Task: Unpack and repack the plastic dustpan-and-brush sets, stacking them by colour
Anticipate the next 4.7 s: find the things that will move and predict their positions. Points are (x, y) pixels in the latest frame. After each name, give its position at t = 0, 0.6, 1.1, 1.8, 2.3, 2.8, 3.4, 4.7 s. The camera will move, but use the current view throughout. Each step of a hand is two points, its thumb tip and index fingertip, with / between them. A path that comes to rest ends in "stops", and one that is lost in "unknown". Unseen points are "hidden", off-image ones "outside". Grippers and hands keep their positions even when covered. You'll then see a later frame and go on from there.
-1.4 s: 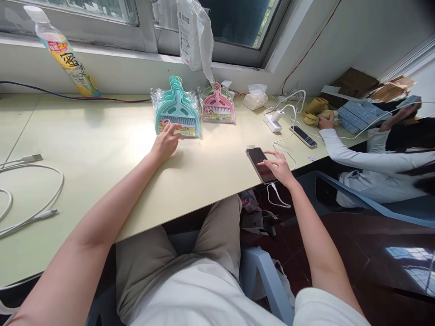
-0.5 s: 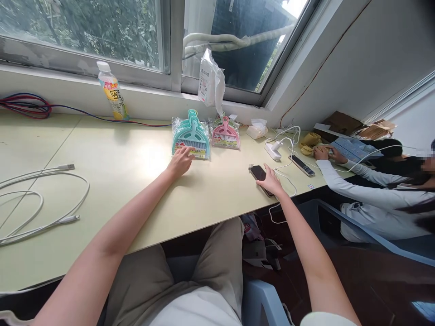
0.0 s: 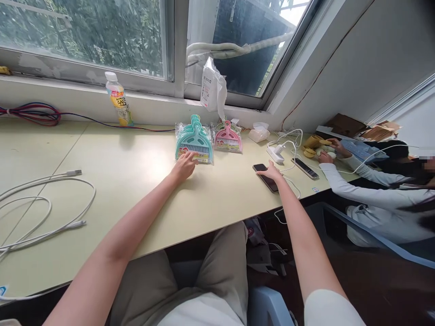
pink dustpan: (228, 138) (228, 138) (228, 138) (232, 140) (174, 134) (162, 150) (170, 150) (162, 171)
pink hand brush: (228, 137) (228, 137) (228, 137) (232, 139) (174, 133) (163, 149) (170, 150) (163, 171)
colourful paper label: (228, 147) (228, 147) (228, 147) (233, 147) (178, 146) (166, 160) (173, 161) (172, 173)
clear plastic bag: (228, 139) (228, 139) (228, 139) (232, 141) (175, 138) (163, 152) (171, 154) (158, 174)
left hand: (194, 163)/(198, 166) (194, 164)/(199, 167) (194, 163)/(199, 166) (191, 159)/(196, 161) (154, 137)/(165, 136) (151, 154)/(152, 144) (152, 156)/(160, 150) (140, 150)/(139, 151)
right hand: (256, 172)/(270, 160) (257, 170)/(269, 164) (253, 161)/(263, 154) (244, 142)/(245, 142) (200, 141)/(197, 141) (168, 172)/(170, 177) (183, 158)/(186, 161) (174, 169)/(182, 164)

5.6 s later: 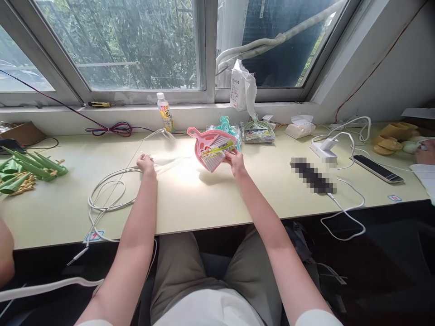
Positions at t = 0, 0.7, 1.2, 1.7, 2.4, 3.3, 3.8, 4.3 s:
pink dustpan: (213, 148) (203, 153) (214, 162) (210, 164) (214, 165) (224, 176) (221, 182) (230, 189)
pink hand brush: (213, 148) (204, 156) (214, 164) (209, 166) (213, 169) (276, 182) (276, 180) (238, 192)
colourful paper label: (219, 149) (240, 151) (282, 160) stops
clear plastic bag: (163, 163) (166, 154) stops
left hand: (149, 157)/(145, 154) (189, 148)/(193, 148) (202, 154)/(206, 159) (203, 155)/(207, 152) (204, 155)/(208, 152) (215, 164)/(212, 171) (206, 165)/(199, 175) (216, 172)/(214, 173)
right hand: (222, 149)/(226, 148) (246, 151)/(245, 150) (230, 148)/(233, 146) (208, 154)/(212, 153) (212, 156)/(216, 155) (275, 174)/(278, 168) (273, 173)/(278, 171) (233, 181)/(236, 179)

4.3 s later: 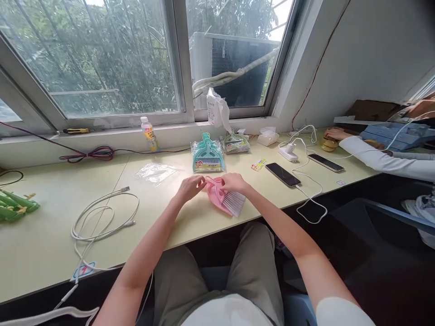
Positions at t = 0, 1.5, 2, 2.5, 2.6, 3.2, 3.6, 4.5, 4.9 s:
pink dustpan: (220, 197) (224, 195) (224, 194) (224, 193) (225, 193) (202, 187) (199, 178) (192, 173) (191, 173)
pink hand brush: (227, 198) (224, 198) (225, 198) (225, 194) (225, 194) (202, 189) (201, 180) (194, 175) (193, 173)
colourful paper label: (258, 165) (258, 165) (258, 165) (258, 165) (258, 165) (258, 165) (259, 162) (215, 207) (212, 193)
left hand: (205, 182)/(204, 185) (202, 188)/(208, 184) (201, 188)/(208, 184) (201, 190)/(208, 187) (202, 190)/(209, 187) (199, 176)/(201, 174) (196, 176)/(196, 172) (191, 175)/(190, 168) (190, 175)/(187, 167)
right hand: (222, 189)/(223, 187) (215, 188)/(217, 190) (217, 187)/(217, 189) (219, 186)/(216, 187) (219, 186)/(217, 187) (198, 174)/(201, 175) (242, 168)/(246, 162) (224, 233)/(215, 222) (225, 181)/(222, 179)

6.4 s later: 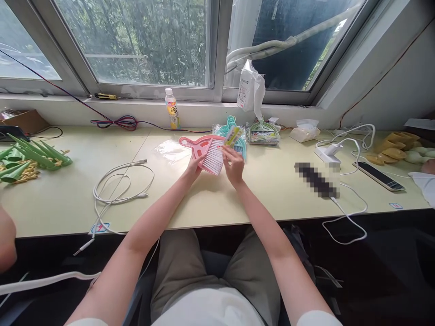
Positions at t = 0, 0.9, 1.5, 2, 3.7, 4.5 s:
pink dustpan: (208, 152) (206, 150) (211, 153) (214, 154) (215, 153) (213, 162)
colourful paper label: (232, 139) (216, 157) (217, 160) (219, 159) (221, 156) (221, 163)
left hand: (208, 153)/(207, 147) (208, 158)/(203, 149) (213, 163)/(209, 148) (215, 164)/(211, 148) unknown
right hand: (225, 154)/(220, 149) (219, 155)/(216, 151) (229, 149)/(229, 151) (225, 152)/(239, 141) (221, 161)/(223, 153) (219, 166)/(221, 159)

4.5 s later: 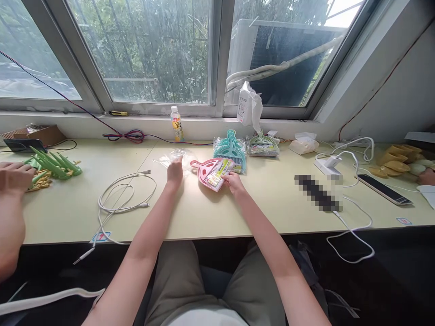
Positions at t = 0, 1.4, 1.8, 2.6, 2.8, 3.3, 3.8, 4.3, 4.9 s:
pink dustpan: (213, 173) (219, 160) (219, 160) (216, 161) (218, 160) (221, 158) (222, 156) (215, 157) (208, 162)
pink hand brush: (213, 172) (219, 159) (219, 159) (216, 160) (218, 159) (221, 157) (222, 155) (215, 156) (208, 162)
colourful paper label: (220, 175) (224, 165) (223, 163) (223, 165) (224, 165) (225, 164) (225, 161) (218, 162) (211, 167)
clear plastic bag: (173, 159) (200, 141) (209, 148) (211, 155) (216, 156) (221, 160) (223, 159) (217, 162) (209, 166)
left hand: (179, 164)/(184, 157) (187, 155)/(190, 153) (207, 164)/(210, 162) (215, 170)/(216, 160) (217, 173)/(219, 165) (219, 169)/(221, 164) (221, 172)/(221, 167) (208, 169)/(209, 162) (199, 170)/(201, 166)
right hand: (220, 177)/(222, 171) (223, 167)/(226, 164) (223, 167)/(226, 164) (223, 167)/(225, 164) (224, 168)/(227, 163) (226, 166)/(229, 162) (227, 165)/(230, 161) (240, 162)/(235, 164) (228, 164)/(226, 166)

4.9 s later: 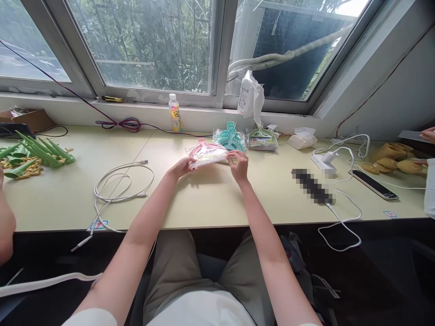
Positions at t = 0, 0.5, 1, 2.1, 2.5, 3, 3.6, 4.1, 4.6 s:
pink dustpan: (207, 154) (212, 153) (222, 153) (225, 147) (226, 147) (228, 146) (228, 146) (235, 132) (235, 132)
pink hand brush: (207, 153) (212, 153) (221, 153) (224, 148) (226, 149) (227, 147) (227, 147) hidden hidden
colourful paper label: (209, 158) (213, 162) (222, 162) (224, 157) (226, 156) (227, 155) (227, 155) hidden hidden
clear plastic bag: (208, 158) (212, 157) (223, 155) (227, 147) (228, 147) (229, 147) (229, 146) (237, 133) (237, 133)
green dustpan-and-brush set: (262, 139) (262, 139) (262, 139) (262, 139) (260, 136) (261, 139) (263, 142) (231, 150) (220, 144)
left hand: (197, 161)/(200, 158) (202, 165)/(206, 158) (213, 166)/(212, 159) (223, 166)/(231, 162) (223, 166)/(232, 163) (224, 166)/(231, 163) (225, 166)/(232, 163) (223, 152)/(224, 153) (213, 145)/(209, 139)
right hand: (228, 156)/(225, 158) (227, 156)/(231, 153) (236, 158)/(236, 155) (273, 146)/(275, 148) (272, 146)/(276, 145) (277, 150)/(275, 151) (285, 148)/(282, 146) (255, 151)/(252, 151) (234, 152)/(230, 150)

